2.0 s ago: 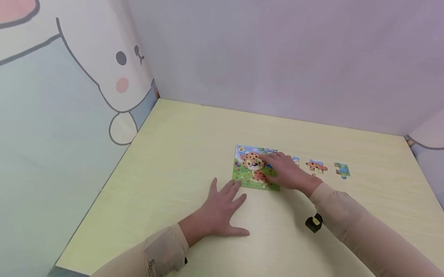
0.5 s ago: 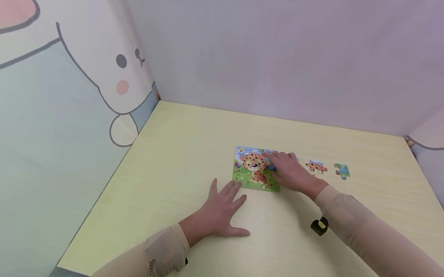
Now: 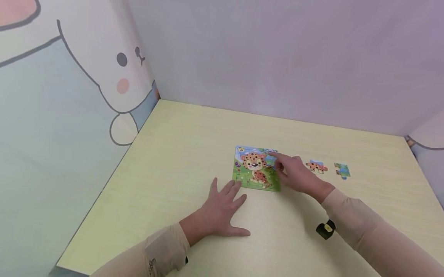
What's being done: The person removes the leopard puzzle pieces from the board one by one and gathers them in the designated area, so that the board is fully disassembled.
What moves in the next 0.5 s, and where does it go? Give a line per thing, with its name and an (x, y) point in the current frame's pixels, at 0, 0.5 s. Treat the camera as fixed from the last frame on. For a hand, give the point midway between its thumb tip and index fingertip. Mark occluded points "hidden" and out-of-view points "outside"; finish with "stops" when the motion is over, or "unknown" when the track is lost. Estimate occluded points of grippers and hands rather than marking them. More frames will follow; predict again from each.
blue and green puzzle piece with leopard cheek: (271, 162) (283, 165)
right hand: (273, 162) (284, 158)

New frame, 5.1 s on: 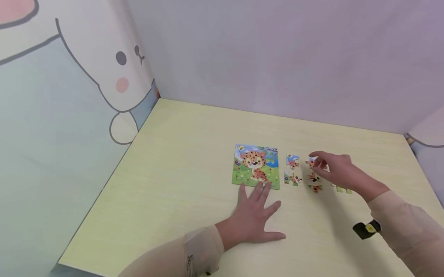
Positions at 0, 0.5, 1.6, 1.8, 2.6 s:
left hand: (285, 222) (281, 222) (253, 219) (248, 216) (244, 214)
right hand: (314, 165) (310, 162) (311, 163) (311, 163) (298, 160)

